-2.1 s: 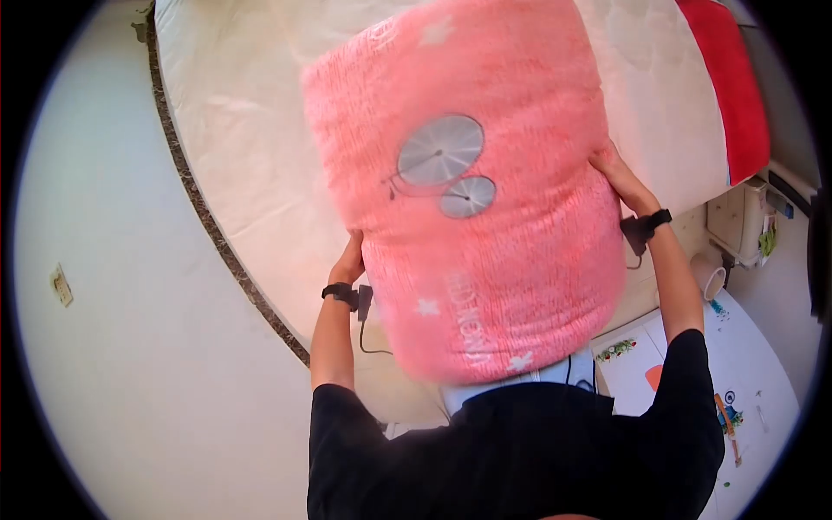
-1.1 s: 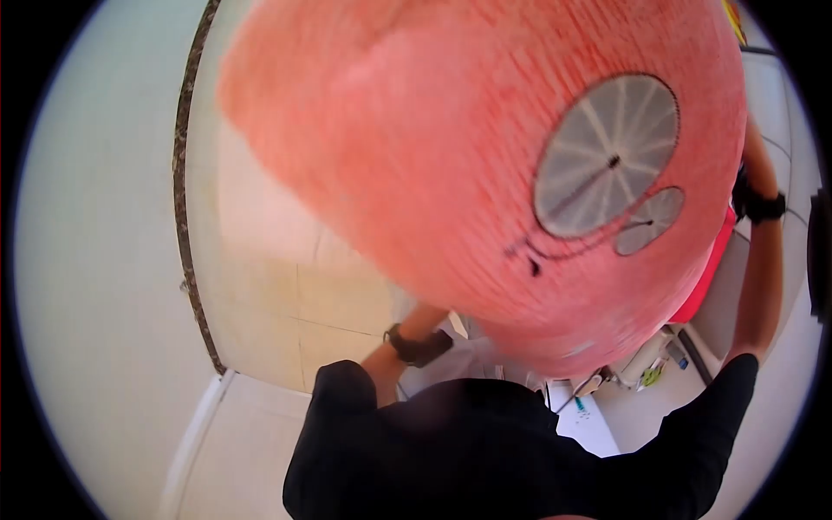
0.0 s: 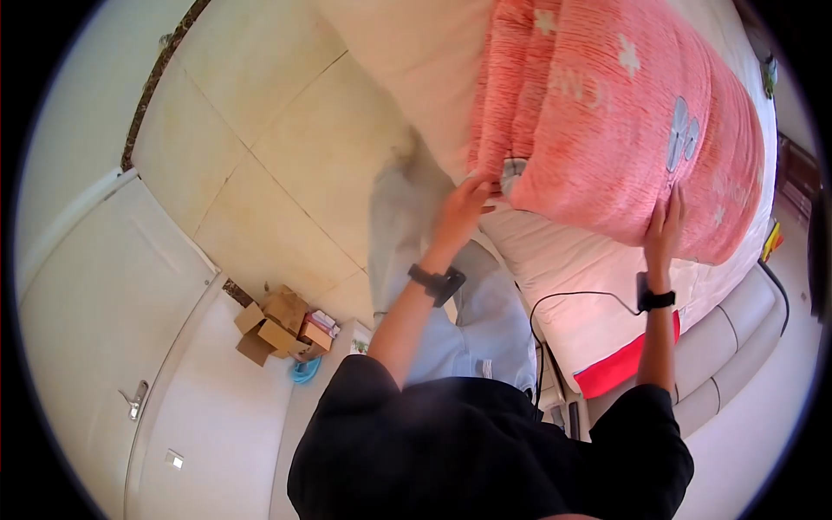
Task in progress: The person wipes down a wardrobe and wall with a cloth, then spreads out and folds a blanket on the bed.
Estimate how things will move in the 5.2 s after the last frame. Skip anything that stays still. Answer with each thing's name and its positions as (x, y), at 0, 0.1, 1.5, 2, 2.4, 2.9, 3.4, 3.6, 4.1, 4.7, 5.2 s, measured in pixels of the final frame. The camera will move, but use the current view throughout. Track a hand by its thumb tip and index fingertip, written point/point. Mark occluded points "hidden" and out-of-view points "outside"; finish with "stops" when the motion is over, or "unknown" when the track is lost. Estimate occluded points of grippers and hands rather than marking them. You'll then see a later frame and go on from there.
pink fleece blanket with bicycle print: (618, 130) (612, 108) (629, 44) (618, 56) (604, 36) (602, 62) (613, 98) (635, 89) (665, 134) (673, 185) (720, 240)
left hand: (486, 182)/(495, 181) (520, 169)/(518, 165) outside outside (517, 29)/(512, 28) (499, 28)/(505, 28) outside (617, 26)/(639, 15) (611, 64)/(632, 56) (646, 252)/(663, 237) (756, 261)/(748, 241)
right hand: (657, 203)/(674, 185) (609, 219)/(648, 196) (670, 200)/(673, 191) (553, 166)/(566, 162) (595, 169)/(597, 165) (605, 162)/(616, 165) (634, 174)/(661, 186) (649, 226)/(633, 215) (622, 218)/(615, 217) (588, 217)/(587, 204) (670, 276)/(671, 263)

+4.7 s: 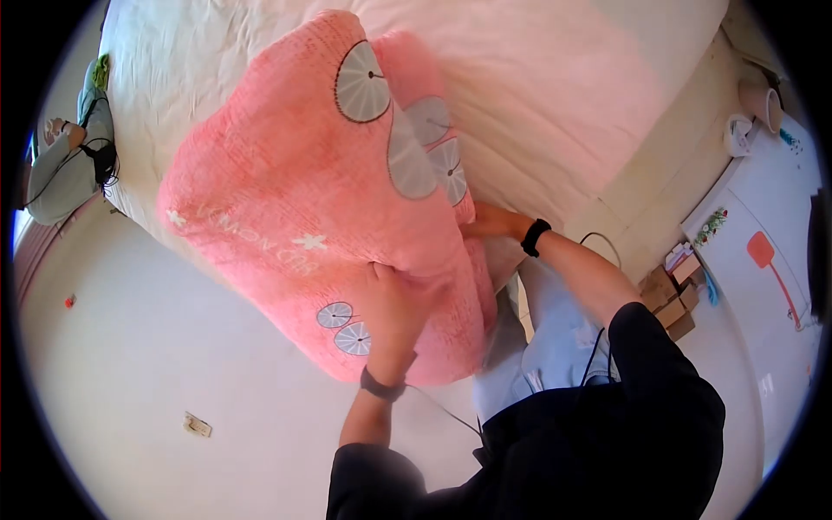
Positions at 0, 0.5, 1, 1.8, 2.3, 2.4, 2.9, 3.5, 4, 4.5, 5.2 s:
pink fleece blanket with bicycle print: (341, 208) (305, 274) outside (301, 339) (286, 328) (293, 302) (297, 287) (305, 244) (321, 247) (367, 260) (394, 293)
left hand: (426, 262)/(392, 256) (287, 375)/(300, 367) (316, 469)/(310, 436) (302, 364)/(302, 339) (219, 301)/(206, 304) (218, 290)/(217, 287) (164, 231)/(151, 212) (194, 143)/(198, 139) (184, 303)/(173, 285) (349, 321)/(369, 299) (337, 326)/(344, 311)
right hand: (456, 227)/(447, 220) (412, 308)/(401, 291) outside (367, 391)/(359, 380) (242, 270)/(230, 224) (178, 244)/(166, 192) (257, 211)/(202, 180) (344, 208)/(324, 138) (370, 141)/(379, 97) (417, 102)/(437, 106) (453, 170)/(451, 151)

